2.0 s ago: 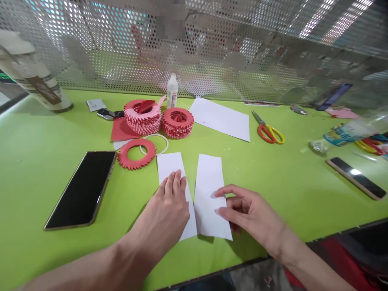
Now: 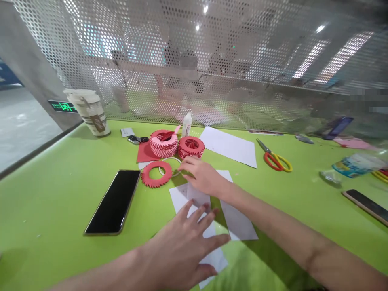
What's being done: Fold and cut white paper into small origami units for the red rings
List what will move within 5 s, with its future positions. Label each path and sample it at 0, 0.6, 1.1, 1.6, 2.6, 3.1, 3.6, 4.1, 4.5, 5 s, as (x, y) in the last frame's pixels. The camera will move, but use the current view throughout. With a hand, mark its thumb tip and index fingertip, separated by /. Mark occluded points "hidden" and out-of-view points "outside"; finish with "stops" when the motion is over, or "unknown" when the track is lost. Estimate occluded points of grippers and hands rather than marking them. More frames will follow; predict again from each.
white paper strip: (235, 212) (235, 212) (235, 212) (235, 212) (235, 209) (240, 206) (244, 207) (242, 214) (251, 230) (258, 236)
white paper strip: (193, 220) (190, 215) (187, 212) (186, 209) (183, 209) stops
white paper strip: (201, 199) (199, 196) (191, 187) (191, 175) (196, 177) stops
thin white ring: (170, 167) (168, 167) (171, 161) (181, 190) stops
flat red serrated ring: (156, 174) (156, 172) (151, 166) (155, 174) stops
left hand: (223, 275)/(230, 236) (216, 274)/(229, 239) (204, 239)/(216, 218) (213, 274)/(219, 245) (216, 240)/(222, 239) (228, 208)/(223, 190) (235, 205)/(214, 179) (233, 212)/(218, 185) (233, 209)/(213, 178) (241, 215)/(225, 186)
right hand: (185, 173)/(177, 172) (175, 170)/(166, 164) (175, 159)/(170, 161) (189, 195)/(184, 197) (231, 213)/(226, 200) (229, 210)/(226, 197) (233, 210)/(229, 193) (233, 217)/(225, 204) (244, 214)/(239, 200) (235, 220)/(237, 214)

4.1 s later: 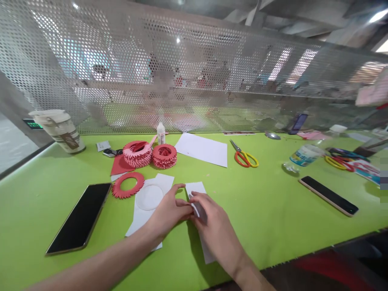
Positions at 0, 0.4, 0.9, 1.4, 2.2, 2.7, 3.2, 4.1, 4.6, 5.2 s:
white paper strip: (198, 210) (202, 223) (198, 227) (190, 220) (184, 240) (184, 242) (192, 229) (189, 225) (189, 225) (190, 216)
left hand: (196, 210)/(188, 187) (197, 207)/(184, 181) (198, 212)/(190, 187) (198, 227)/(190, 236) (196, 217)/(184, 234) (195, 219)/(187, 238) (189, 214)/(183, 225) (176, 204)/(180, 196) (179, 200)/(180, 197) (179, 196)/(180, 187)
right hand: (198, 215)/(189, 204) (204, 210)/(199, 198) (191, 216)/(193, 211) (182, 247)/(199, 235) (183, 238)/(196, 227) unknown

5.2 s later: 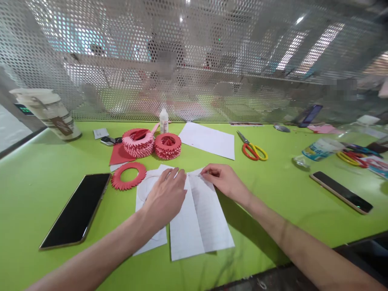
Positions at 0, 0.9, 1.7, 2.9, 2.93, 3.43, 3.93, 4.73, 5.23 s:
white paper strip: (198, 212) (198, 212) (198, 211) (190, 217) (190, 216) (190, 217) (191, 222) (192, 222) (200, 242)
left hand: (184, 190)/(185, 180) (184, 196)/(186, 180) (185, 198)/(186, 180) (199, 227)/(194, 196) (199, 227)/(193, 197) (200, 227)/(193, 195) (191, 209)/(197, 194) (188, 245)/(203, 211) (195, 257)/(208, 270)
right hand: (201, 176)/(200, 178) (203, 178)/(203, 179) (204, 189)/(204, 188) (197, 210)/(196, 189) (196, 207)/(196, 188) (197, 182)/(194, 179) (206, 205)/(197, 206) (226, 269)/(220, 282) (222, 224)/(215, 218)

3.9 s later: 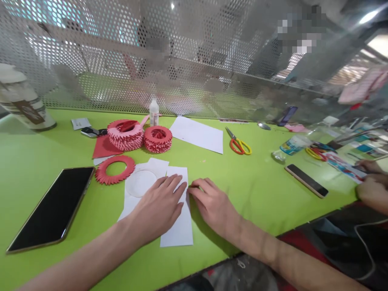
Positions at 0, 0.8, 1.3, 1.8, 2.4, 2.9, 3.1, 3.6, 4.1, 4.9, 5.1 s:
white paper strip: (181, 212) (182, 211) (190, 229) (186, 203) (192, 205) (187, 208) (186, 208) (185, 210) (184, 213) stops
left hand: (181, 200)/(187, 186) (178, 233)/(193, 201) (185, 243)/(197, 253) (176, 185)/(186, 159) (180, 178)/(188, 170) (164, 180)/(168, 165) (161, 182)/(170, 174) (173, 184)/(178, 178) (172, 185)/(175, 182) (172, 187)/(179, 179) (173, 191)/(178, 177)
right hand: (196, 195)/(187, 197) (212, 251)/(207, 263) (211, 211)/(204, 206) (190, 215)/(191, 198) (192, 200)/(197, 197) (203, 178)/(205, 168) (194, 175)/(193, 165) (192, 169)/(193, 171) stops

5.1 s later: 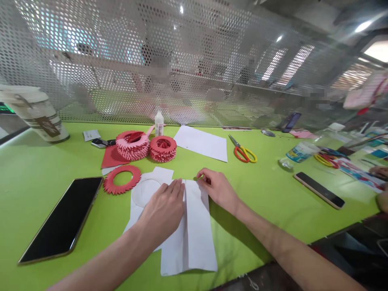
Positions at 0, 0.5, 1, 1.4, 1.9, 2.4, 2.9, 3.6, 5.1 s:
white paper strip: (193, 225) (196, 223) (204, 221) (202, 222) (203, 222) (205, 222) (212, 227) (213, 219) (207, 216)
left hand: (178, 201)/(184, 187) (182, 203)/(184, 188) (182, 203)/(185, 187) (182, 203)/(185, 186) (183, 205)/(186, 186) (183, 204)/(185, 186) (183, 205)/(185, 185) (196, 220)/(198, 226) (191, 224)/(190, 232)
right hand: (200, 180)/(197, 181) (202, 183)/(199, 184) (205, 192)/(201, 178) (207, 197)/(202, 190) (209, 203)/(205, 194) (210, 213)/(207, 195) (219, 218)/(213, 202) (219, 205)/(214, 191) (199, 223)/(194, 211)

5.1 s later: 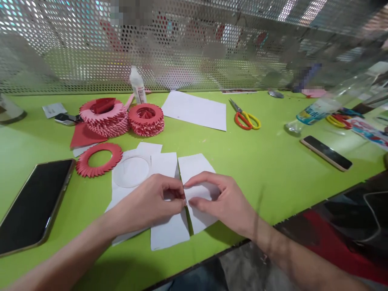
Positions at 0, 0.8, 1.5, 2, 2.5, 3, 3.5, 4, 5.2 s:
white paper strip: (199, 192) (199, 192) (196, 194) (192, 193) (190, 196) (188, 197) (190, 194) (236, 171) (179, 203)
white paper strip: (169, 218) (169, 218) (169, 218) (169, 218) (169, 218) (169, 218) (169, 218) (170, 203) (154, 215)
left hand: (181, 203)/(180, 211) (184, 199)/(181, 206) (180, 206)/(183, 211) (180, 211)/(180, 212) (176, 216)/(176, 217) (176, 216)/(172, 218) (174, 218)/(176, 220) (167, 214)/(182, 206) (139, 232)/(157, 219)
right hand: (190, 201)/(184, 188) (189, 196)/(183, 184) (188, 202)/(179, 191) (182, 208)/(177, 194) (180, 210)/(175, 194) (179, 212)/(174, 195) (184, 207)/(179, 189) (234, 169)/(231, 151) (171, 179)/(167, 159)

